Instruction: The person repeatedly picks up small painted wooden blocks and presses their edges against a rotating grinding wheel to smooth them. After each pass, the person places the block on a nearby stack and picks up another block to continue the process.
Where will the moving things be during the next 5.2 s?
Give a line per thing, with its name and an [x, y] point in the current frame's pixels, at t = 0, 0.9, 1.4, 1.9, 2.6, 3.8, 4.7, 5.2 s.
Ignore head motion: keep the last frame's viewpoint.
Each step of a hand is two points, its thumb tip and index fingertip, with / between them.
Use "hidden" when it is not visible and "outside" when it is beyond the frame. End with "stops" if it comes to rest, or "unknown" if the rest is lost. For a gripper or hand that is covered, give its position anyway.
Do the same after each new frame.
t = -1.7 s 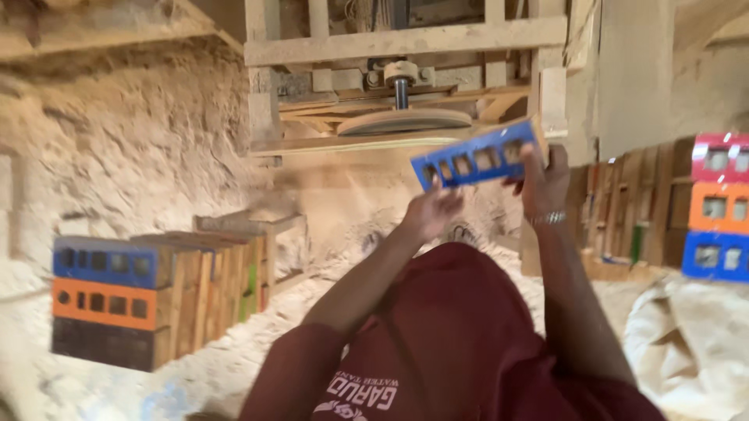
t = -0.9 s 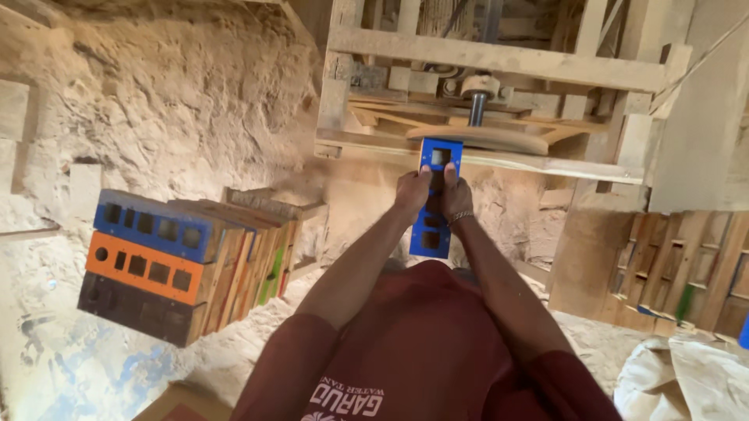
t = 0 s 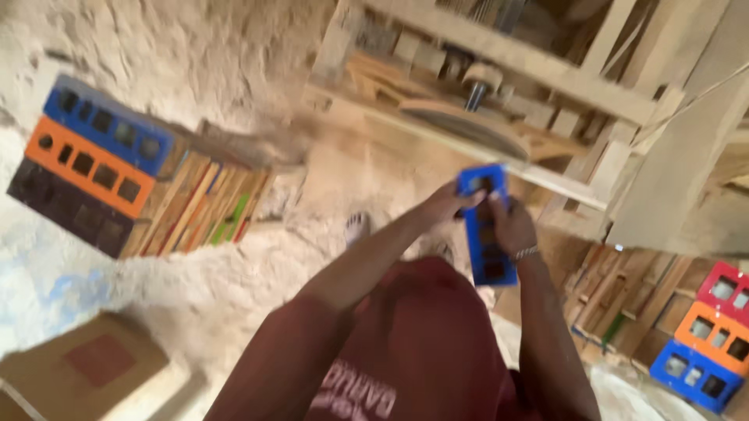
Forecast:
blue-faced wooden block with cutouts: [488, 226] [441, 181] [445, 185] [442, 216] [425, 174] [462, 173] [455, 225] [475, 179]
left hand: [483, 193]/[487, 183] [432, 147]/[438, 161] [441, 138]/[446, 142] [438, 210]/[440, 179] [388, 196]/[390, 199] [437, 155]/[441, 155] [431, 209]/[437, 188] [446, 156]/[450, 160]
right hand: [494, 186]/[494, 195] [474, 225]/[443, 221] [484, 213]/[455, 208] [463, 219]/[470, 196] [466, 133]/[452, 155] [507, 193]/[495, 196] [484, 251]/[490, 234] [525, 196]/[532, 206]

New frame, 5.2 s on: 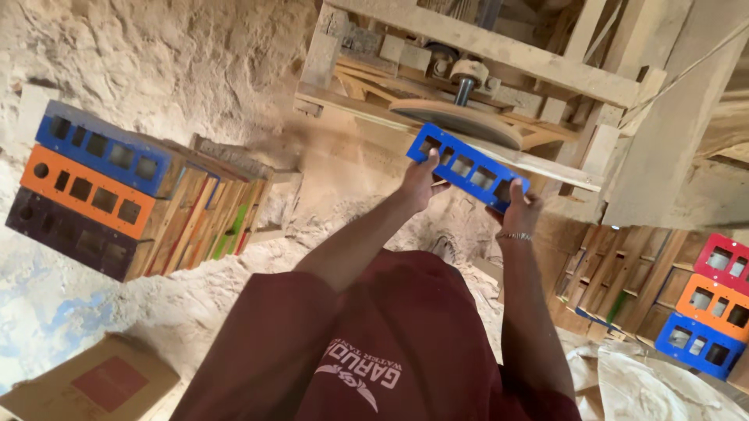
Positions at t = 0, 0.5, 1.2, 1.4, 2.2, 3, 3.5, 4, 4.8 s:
blue-faced wooden block with cutouts: [468, 170] [451, 185] [406, 177] [414, 177] [422, 196] [416, 190] [403, 150] [439, 190] [423, 127]
left hand: [438, 149]/[443, 153] [449, 154]/[443, 153] [365, 196]/[371, 206] [376, 199]/[383, 210] [375, 221]/[367, 198] [377, 215]/[380, 215] [364, 155]/[366, 158] [392, 211]/[376, 185] [388, 117]/[391, 129]
right hand: [518, 181]/[526, 190] [471, 225]/[472, 220] [446, 144]/[433, 155] [446, 141]/[436, 161] [484, 204]/[467, 189] [454, 160]/[451, 169] [452, 154]/[440, 166] [508, 202]/[488, 183] [476, 139]/[460, 142]

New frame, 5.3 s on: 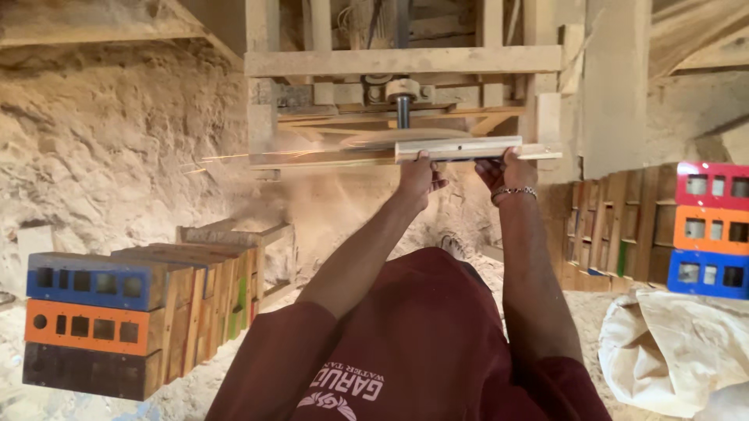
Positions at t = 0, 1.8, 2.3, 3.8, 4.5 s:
blue-faced wooden block with cutouts: [91, 281] [91, 281] [83, 268] [379, 165] [476, 166]
left hand: [430, 152]/[435, 160] [313, 261]/[286, 250] [160, 266]/[128, 261] [348, 167]/[348, 173] [436, 170]/[432, 169]
right hand: [514, 148]/[503, 150] [593, 153]/[599, 154] [390, 233]/[390, 212] [433, 165]/[421, 183] [530, 158]/[510, 181]

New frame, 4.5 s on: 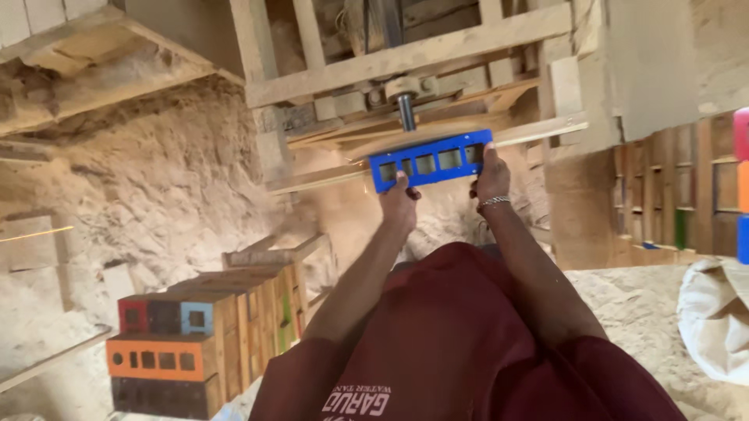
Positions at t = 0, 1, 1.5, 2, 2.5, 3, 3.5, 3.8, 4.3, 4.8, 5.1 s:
blue-faced wooden block with cutouts: [432, 161] [433, 224] [402, 208] [446, 194] [399, 226] [354, 177] [424, 158] [492, 141] [512, 206] [420, 192] [414, 200]
left hand: [403, 170]/[400, 170] [421, 210]/[430, 204] [390, 185]/[402, 195] [435, 169]/[440, 181] [378, 223]/[380, 213] [336, 189]/[333, 185] [399, 175]/[393, 169] [460, 154]/[452, 149] [480, 220]/[458, 199] [409, 180]/[419, 184] [403, 180]/[413, 186]
right hand: [494, 143]/[480, 169] [440, 190]/[445, 203] [410, 178]/[411, 200] [456, 163]/[449, 179] [425, 214]/[442, 188] [408, 166]/[401, 189] [483, 143]/[475, 171] [559, 122]/[543, 150] [521, 196]/[542, 177] [430, 165]/[423, 181] [423, 164]/[427, 187]

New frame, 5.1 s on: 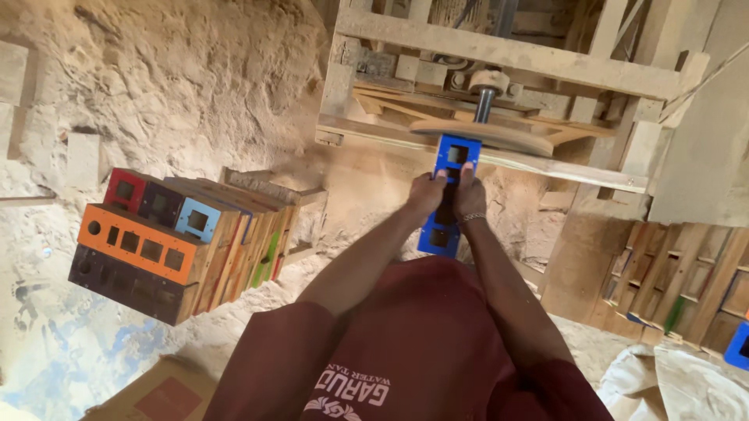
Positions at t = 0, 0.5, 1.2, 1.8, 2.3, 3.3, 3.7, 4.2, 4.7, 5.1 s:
blue-faced wooden block with cutouts: [448, 195] [501, 210] [470, 200] [453, 201] [457, 205] [441, 214] [422, 206] [422, 242] [476, 192] [447, 220]
left hand: [443, 171]/[448, 181] [493, 187]/[487, 195] [438, 189]/[442, 183] [445, 171]/[450, 181] [451, 167]/[457, 176] [400, 241]/[403, 238] [384, 218]/[389, 224] [380, 231]/[375, 205] [443, 170]/[450, 173] [436, 181]/[443, 187]
right hand: [469, 164]/[457, 186] [521, 179]/[505, 196] [529, 214]/[508, 212] [498, 238]/[472, 234] [500, 238]/[473, 236] [478, 184]/[464, 195] [460, 177]/[448, 192] [471, 240]/[469, 235] [518, 197]/[509, 204] [480, 244]/[459, 245]

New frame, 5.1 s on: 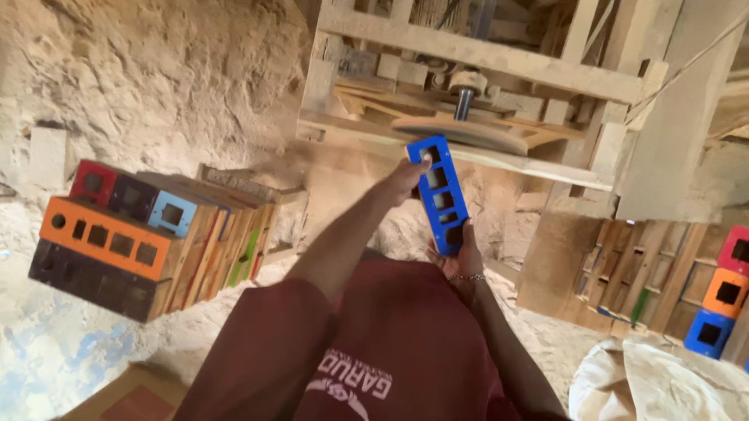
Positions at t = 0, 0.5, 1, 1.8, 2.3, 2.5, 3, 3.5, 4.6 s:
blue-faced wooden block with cutouts: [440, 195] [461, 201] [466, 187] [413, 203] [423, 184] [411, 170] [434, 217] [653, 263] [737, 260]
left hand: [431, 156]/[437, 164] [435, 186]/[433, 171] [455, 149]/[460, 156] [378, 219]/[376, 217] [386, 198]/[397, 206] [370, 169]/[375, 179] [386, 239]/[379, 216] [556, 284]/[547, 245] [382, 223]/[376, 205]
right hand: [473, 219]/[452, 221] [510, 207]/[502, 203] [504, 208]/[507, 208] [454, 179]/[443, 181] [461, 143]/[448, 163] [460, 150]/[443, 163] [488, 223]/[473, 220] [631, 270]/[703, 276] [610, 230]/[641, 219]

